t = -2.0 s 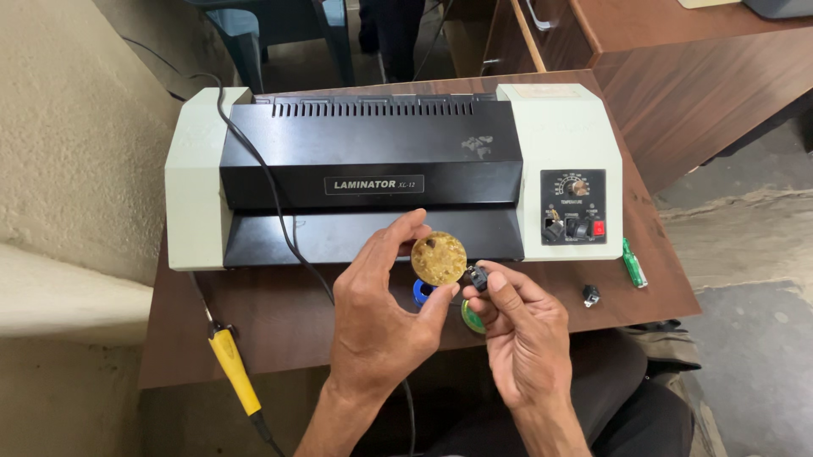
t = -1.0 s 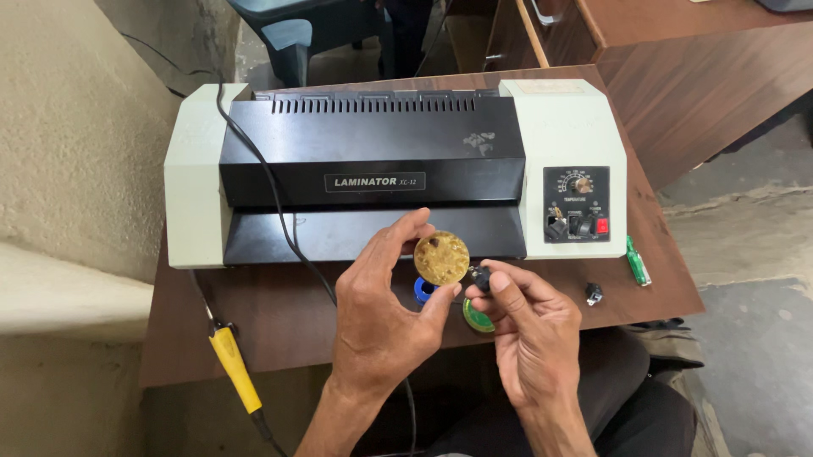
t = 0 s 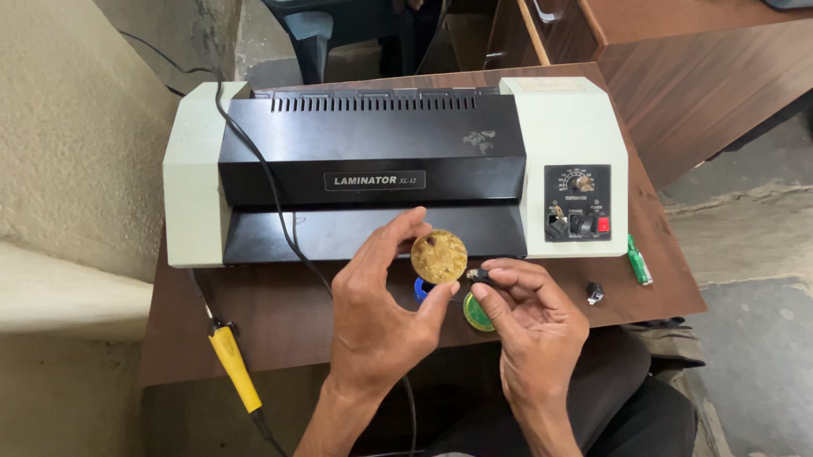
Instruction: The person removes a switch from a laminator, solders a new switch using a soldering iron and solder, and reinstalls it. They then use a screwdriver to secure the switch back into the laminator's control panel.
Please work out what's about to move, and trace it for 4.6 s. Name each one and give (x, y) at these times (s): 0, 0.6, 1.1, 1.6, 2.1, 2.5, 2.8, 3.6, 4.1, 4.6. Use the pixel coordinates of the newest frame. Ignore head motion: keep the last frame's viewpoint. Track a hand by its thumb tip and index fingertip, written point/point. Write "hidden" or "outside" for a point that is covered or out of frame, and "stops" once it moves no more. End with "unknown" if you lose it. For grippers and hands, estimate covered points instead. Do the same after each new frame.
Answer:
round tin of yellow-brown flux: (438, 256) (405, 228) (412, 227) stops
small black rocker switch: (479, 275) (458, 255) (455, 251) (455, 243) (467, 247) stops
yellow-handled soldering iron: (225, 345) (225, 345) (225, 345) (215, 337) (223, 338) (164, 385) (447, 429) (531, 439) (531, 436) (563, 402)
blue spool of solder wire: (422, 288) (422, 288) (422, 288) (422, 288) (422, 288) (422, 288) (422, 288) (441, 289) (403, 314) (410, 302)
left hand: (454, 285)/(418, 212) (416, 252)/(393, 200) (392, 270)/(366, 218) (251, 336)/(201, 323) (244, 337)/(209, 327) (213, 392)/(177, 394) (435, 437)/(419, 421) (451, 314)/(434, 277) (418, 313)/(409, 289) (431, 288)/(432, 279)
right hand: (479, 290)/(494, 271) (474, 260)/(466, 240) (469, 249)/(460, 234) (468, 251)/(468, 220) (490, 258)/(502, 223) (486, 328)/(498, 319) (438, 435)/(454, 436) (539, 442)/(535, 447) (552, 437)/(536, 430) (593, 423)/(576, 392)

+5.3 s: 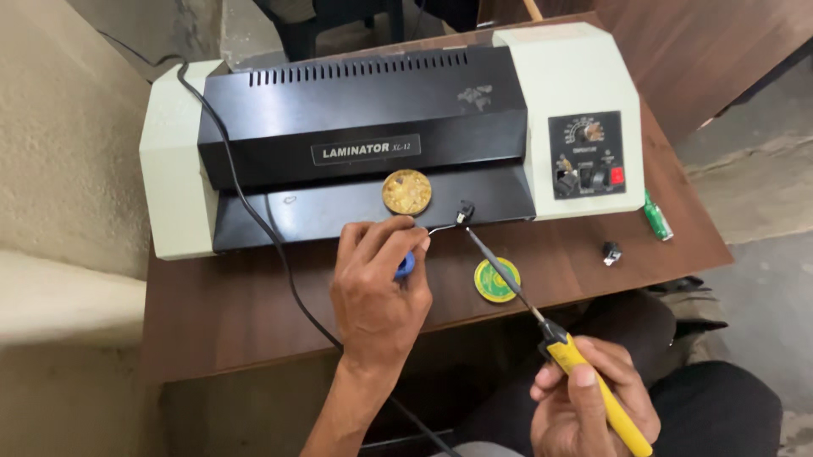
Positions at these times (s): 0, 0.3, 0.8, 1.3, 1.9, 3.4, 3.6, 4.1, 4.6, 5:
small black rocker switch: (465, 212) (465, 212) (465, 212) (465, 212) (465, 212) (465, 212) (465, 212) (468, 202) (473, 106) (453, 97)
yellow-handled soldering iron: (565, 353) (565, 340) (562, 339) (557, 339) (557, 338) (577, 332) (582, 326) (624, 306) (617, 255) (584, 242)
blue spool of solder wire: (405, 265) (405, 257) (406, 259) (404, 260) (403, 259) hidden hidden (385, 278) stops
left hand: (420, 242)/(420, 231) (419, 236)/(418, 230) (422, 237)/(422, 229) (422, 238)/(419, 228) (422, 237)/(419, 228) (423, 285)/(416, 247) (422, 279)/(414, 238) (463, 209)/(490, 193) (477, 112)/(502, 80) (466, 94)/(485, 60)
right hand: (585, 360)/(574, 346) (588, 357)/(575, 342) (587, 351)/(575, 336) (584, 349)/(574, 333) (586, 345)/(576, 329) (601, 341)/(596, 332) (610, 337)/(605, 326) (655, 322)/(647, 313) (651, 272)/(650, 262) (610, 253)/(617, 239)

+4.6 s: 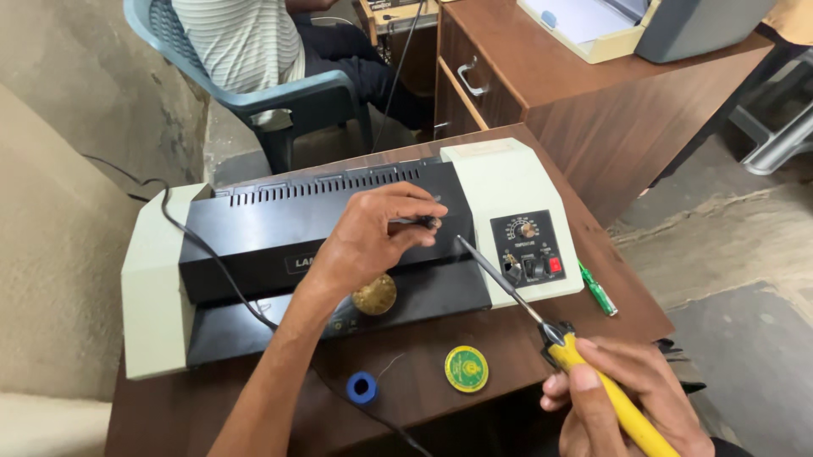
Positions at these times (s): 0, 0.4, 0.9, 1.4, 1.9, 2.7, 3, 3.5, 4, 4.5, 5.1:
small black rocker switch: (429, 222) (412, 216) (376, 208) (423, 231) (418, 236) (418, 239) stops
yellow-handled soldering iron: (567, 352) (536, 341) (579, 358) (547, 380) (523, 374) (517, 373) (515, 372) (511, 375) (508, 373) (509, 369) (515, 370)
left hand: (431, 232)/(447, 207) (420, 218)/(432, 194) (374, 219)/(377, 194) (415, 236)/(424, 218) (415, 243)/(424, 223) stops
right hand: (598, 367)/(595, 357) (559, 351)/(564, 337) (577, 344)/(567, 348) (558, 402)/(565, 375) (525, 393)/(539, 383) (522, 387)/(539, 377) (511, 390)/(522, 380) (509, 391)/(520, 378) (508, 386)/(522, 375) (508, 386)/(521, 376) (518, 386)/(531, 377)

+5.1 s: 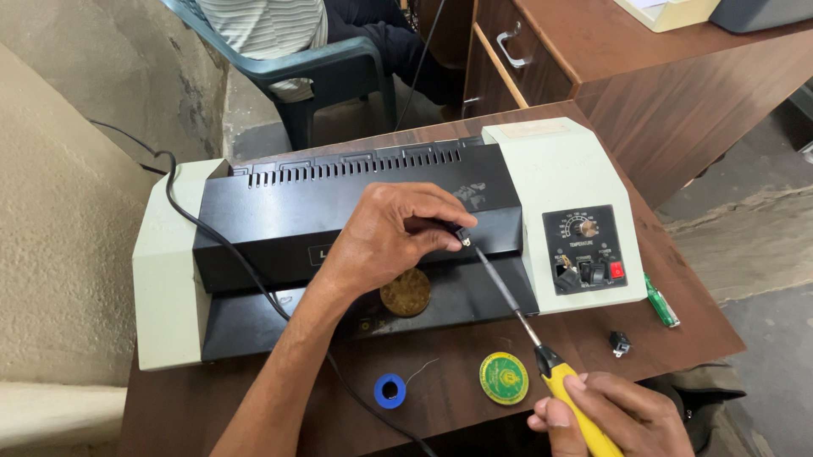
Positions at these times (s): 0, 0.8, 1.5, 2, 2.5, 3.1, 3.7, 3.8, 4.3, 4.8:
small black rocker switch: (462, 236) (463, 224) (458, 217) (459, 220) stops
yellow-handled soldering iron: (560, 378) (571, 390) (550, 380) (544, 380) (542, 381) (543, 383) (541, 383) stops
left hand: (456, 241)/(472, 221) (457, 234)/(467, 205) (450, 219)/(457, 214) (452, 220)/(457, 216) (452, 222)/(459, 220) (455, 225)/(460, 221) stops
right hand: (563, 395)/(578, 386) (570, 412)/(589, 398) (562, 409)/(560, 382) (554, 406)/(551, 382) (550, 411)/(550, 389) (554, 406)/(555, 388) (552, 405)/(552, 388) (548, 410)/(547, 391) (543, 413)/(549, 389) (540, 402)/(556, 391)

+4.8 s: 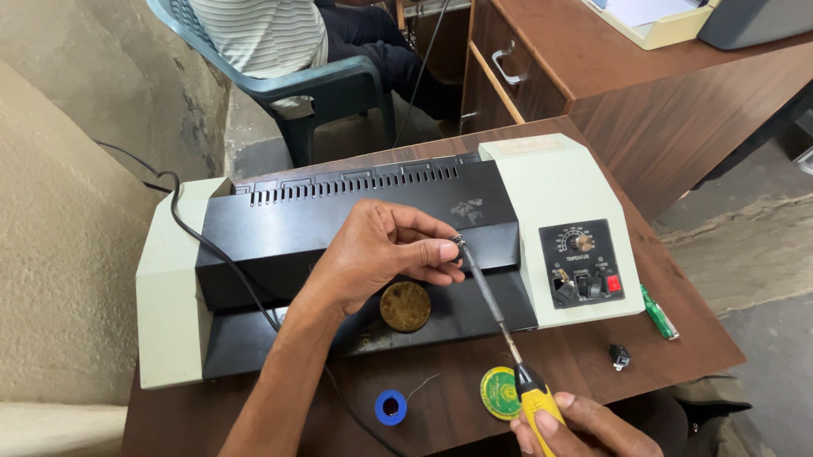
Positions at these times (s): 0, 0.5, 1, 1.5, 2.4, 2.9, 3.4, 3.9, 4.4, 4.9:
small black rocker switch: (459, 244) (459, 246) (458, 253) (455, 259) (475, 292) (492, 301) (491, 303) hidden hidden hidden
yellow-handled soldering iron: (537, 402) (539, 403) (567, 405) (581, 419) (645, 442) (687, 438) (697, 438) (698, 437) (668, 432) (676, 432)
left hand: (452, 246)/(457, 241) (451, 247)/(456, 241) (450, 258)/(456, 237) (454, 279)/(464, 245) (472, 307)/(487, 276) (490, 313)/(509, 283) (488, 319)/(510, 281) (570, 322)/(556, 283) (571, 304)/(568, 274) (551, 276)/(567, 249)
right hand: (541, 419)/(557, 407) (540, 429)/(546, 414) (572, 424)/(585, 398) (623, 438)/(606, 420) (685, 449)/outside outside/(662, 455) (681, 456)/(683, 442) (706, 455)/(724, 452) (672, 450)/(690, 447) (688, 450)/(710, 443)

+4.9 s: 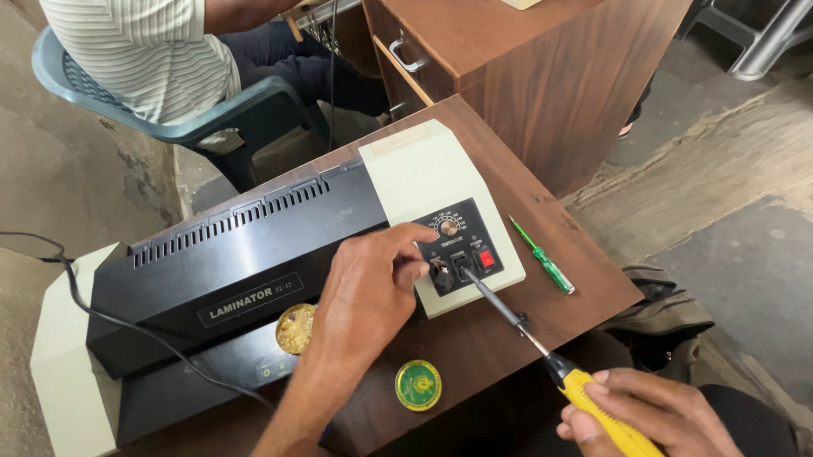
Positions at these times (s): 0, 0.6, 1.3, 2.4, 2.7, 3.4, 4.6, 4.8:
yellow-handled soldering iron: (577, 385) (586, 338) (568, 329) (559, 324) (553, 325) (545, 317) (530, 287) (537, 274)
left hand: (420, 264)/(429, 235) (428, 269)/(439, 255) (436, 275)/(440, 263) stops
right hand: (587, 400)/(608, 388) (610, 375)/(614, 350) (571, 355)/(567, 333) (583, 340)/(581, 320) (572, 333)/(570, 307) (561, 320)/(559, 296) (541, 277)/(537, 252) (552, 251)/(550, 240)

